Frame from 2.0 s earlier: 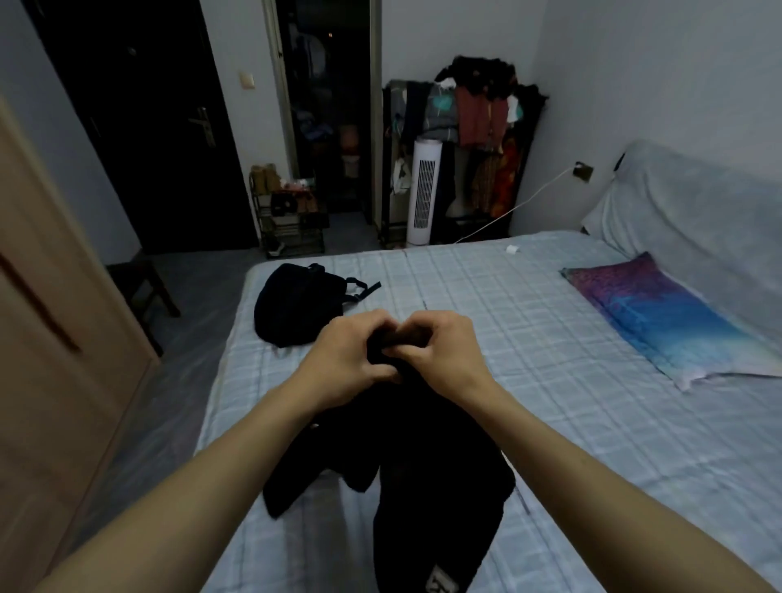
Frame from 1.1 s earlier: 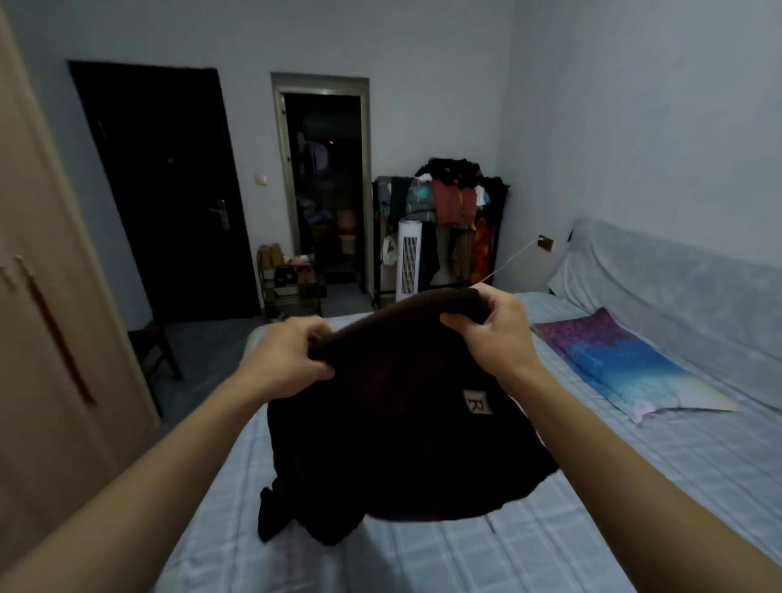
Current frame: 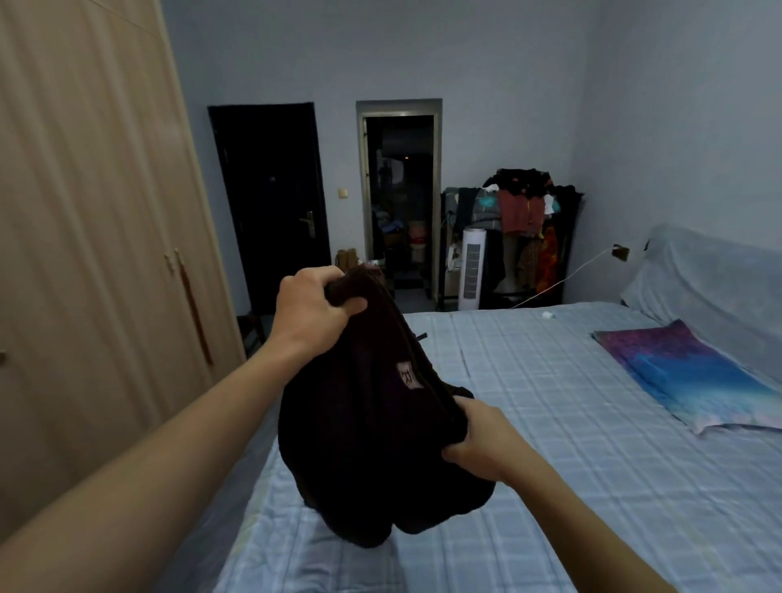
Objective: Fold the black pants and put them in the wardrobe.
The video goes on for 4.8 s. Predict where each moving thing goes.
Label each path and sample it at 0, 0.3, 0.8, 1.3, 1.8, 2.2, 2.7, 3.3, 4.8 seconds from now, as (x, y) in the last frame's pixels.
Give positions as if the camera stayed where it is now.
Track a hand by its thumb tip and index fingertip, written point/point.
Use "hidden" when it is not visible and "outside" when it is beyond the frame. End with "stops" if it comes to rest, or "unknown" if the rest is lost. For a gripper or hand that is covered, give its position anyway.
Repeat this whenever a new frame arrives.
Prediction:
dark pants with R patch: (367, 422) (319, 429) (271, 345) (340, 386) (323, 394) (330, 406) (312, 378) (302, 331) (384, 524)
left hand: (368, 300)/(360, 293) (282, 316)/(276, 306) (104, 186)/(129, 158) (255, 256)/(242, 253) (333, 261)/(318, 236) (304, 280)/(281, 231) (285, 206)/(260, 166) (249, 149)/(246, 125) (361, 575)/(379, 540)
right hand: (444, 447)/(434, 419) (449, 374)/(440, 361) (417, 118)/(432, 105) (401, 232)/(410, 233) (316, 239)/(333, 234) (350, 264)/(346, 240) (345, 203)/(360, 168) (333, 161)/(349, 149) (419, 583)/(419, 541)

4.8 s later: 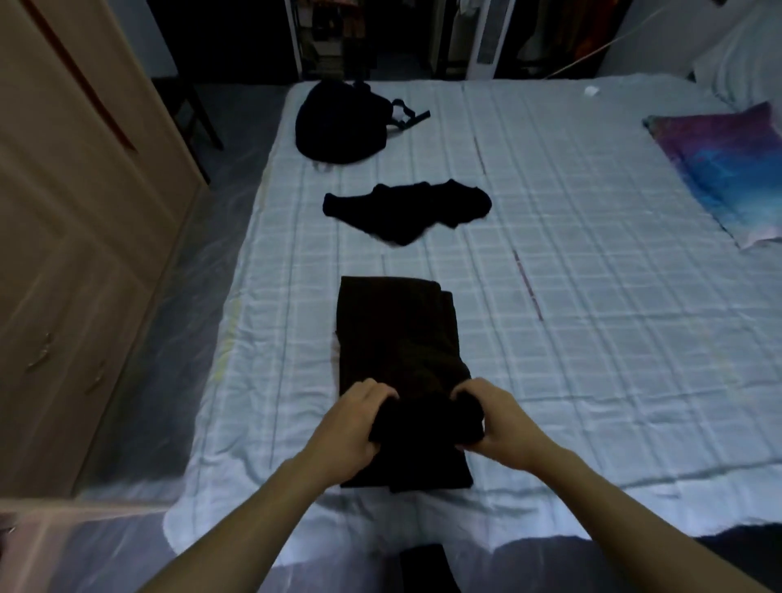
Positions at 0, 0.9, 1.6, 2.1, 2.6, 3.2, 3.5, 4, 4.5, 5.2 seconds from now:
dark pants with R patch: (403, 379) (398, 335) (397, 341) (401, 448) (402, 429) (255, 407) outside hidden hidden hidden
left hand: (376, 438)/(398, 400) (371, 305)/(361, 272) (364, 280)/(356, 255) (351, 520)/(371, 468) (384, 431)/(341, 376) (247, 412)/(183, 369) outside unknown
right hand: (454, 448)/(451, 398) (418, 311)/(426, 275) (427, 276)/(433, 261) (451, 508)/(444, 466) (433, 432)/(460, 372) (292, 392)/(313, 312) outside unknown

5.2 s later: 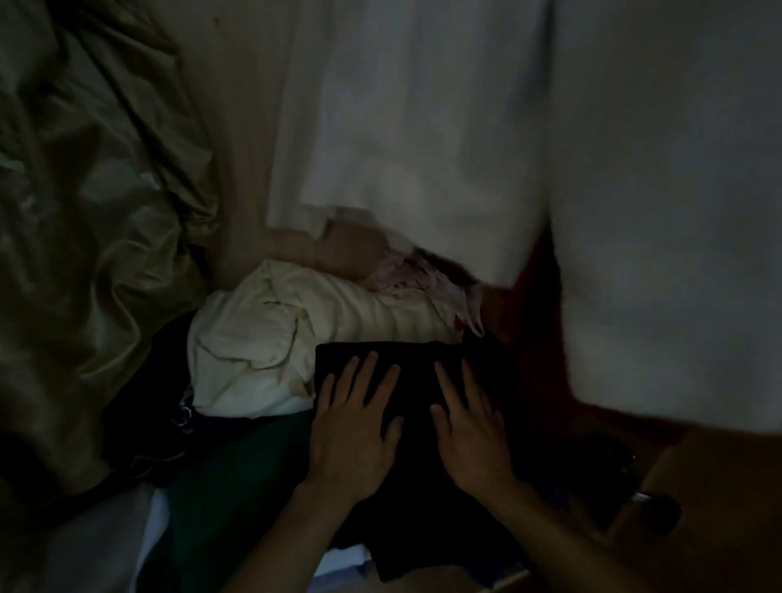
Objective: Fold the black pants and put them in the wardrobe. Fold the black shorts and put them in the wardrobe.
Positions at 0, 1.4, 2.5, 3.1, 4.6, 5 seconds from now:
dark pants with R patch: (415, 452) outside hidden hidden hidden hidden
right hand: (438, 401)/(446, 358) outside unknown

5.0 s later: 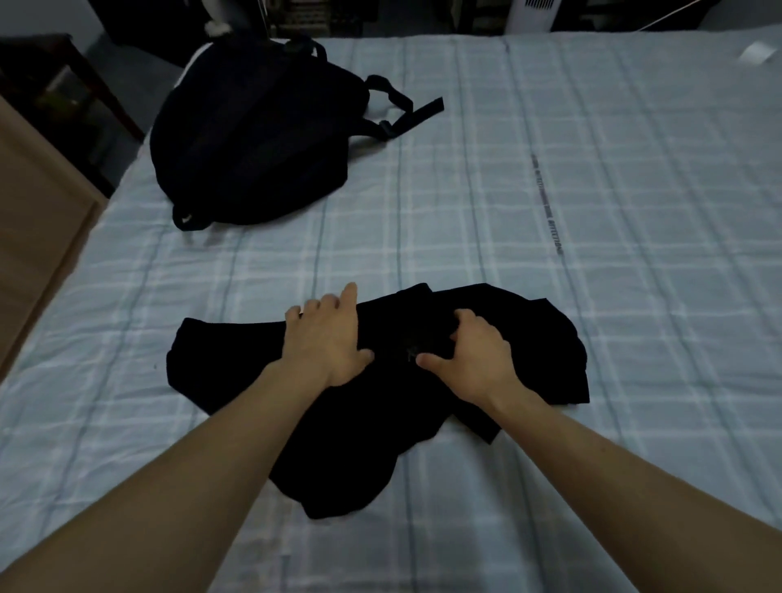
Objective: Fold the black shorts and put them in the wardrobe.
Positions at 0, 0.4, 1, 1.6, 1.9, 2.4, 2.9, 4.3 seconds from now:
left hand: (372, 354)/(351, 292) (355, 369)/(357, 339) unknown
right hand: (414, 357)/(449, 324) (397, 352)/(424, 301) unknown

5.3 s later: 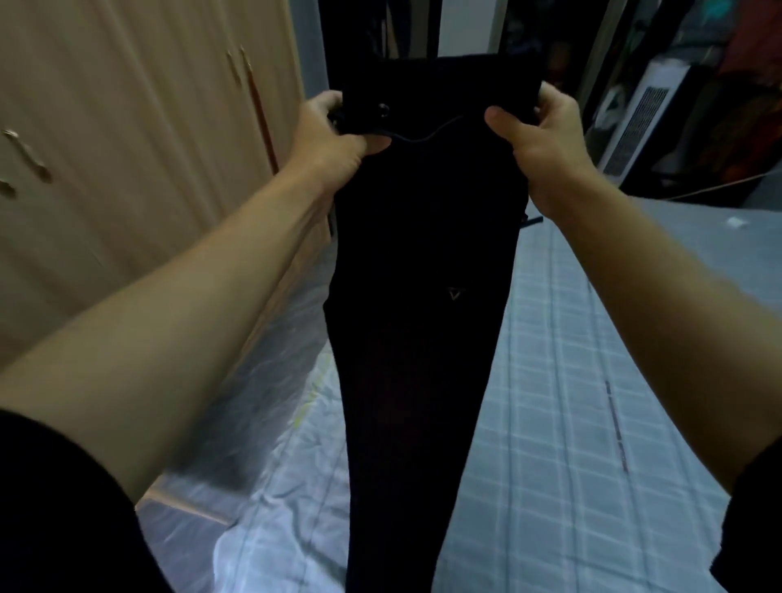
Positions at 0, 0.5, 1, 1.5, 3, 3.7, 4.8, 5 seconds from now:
black shorts with button: (422, 306) (402, 433) (383, 511) (395, 499) (392, 555) (345, 520) outside outside
left hand: (390, 149)/(366, 118) (381, 395)/(365, 366) outside/(353, 554) (358, 487)/(355, 462) (369, 548)/(362, 493) (302, 522)/(305, 495) outside outside
right hand: (487, 118)/(491, 99) (458, 390)/(462, 372) outside/(427, 575) (432, 488)/(444, 473) (413, 555)/(422, 508) (353, 506)/(354, 486) outside outside

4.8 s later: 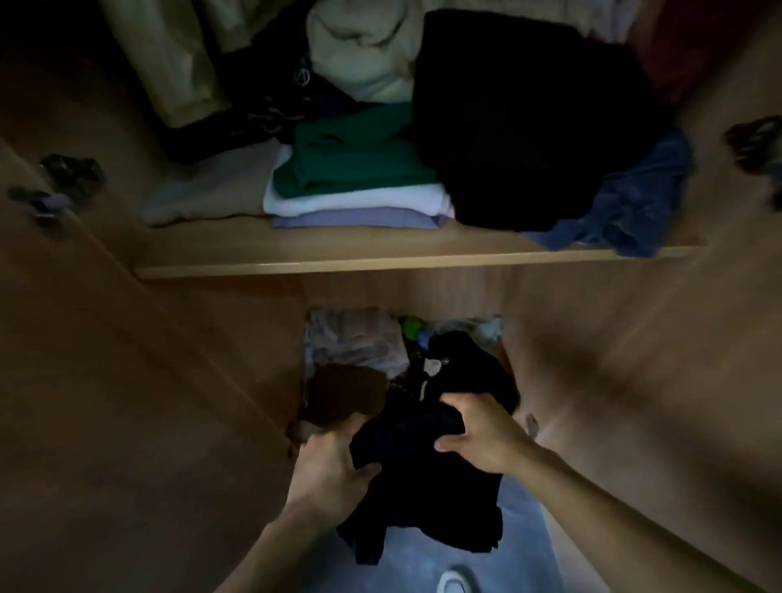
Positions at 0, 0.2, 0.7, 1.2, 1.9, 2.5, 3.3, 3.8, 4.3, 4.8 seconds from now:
black shorts with button: (422, 477) (392, 417) (366, 399) (366, 398) (380, 400) (380, 400) hidden hidden hidden hidden
wooden wardrobe door: (721, 416) (721, 416) (721, 416) (721, 416) (721, 416) (721, 416) (721, 416) outside outside outside
left hand: (383, 464)/(376, 429) (364, 407)/(357, 386) (353, 391)/(347, 371) (362, 399)/(353, 377) (349, 365)/(338, 353) outside/(314, 463) unknown
right hand: (432, 442)/(436, 393) (398, 388)/(399, 358) (373, 380)/(374, 360) (372, 402)/(378, 378) (374, 357)/(383, 332) unknown

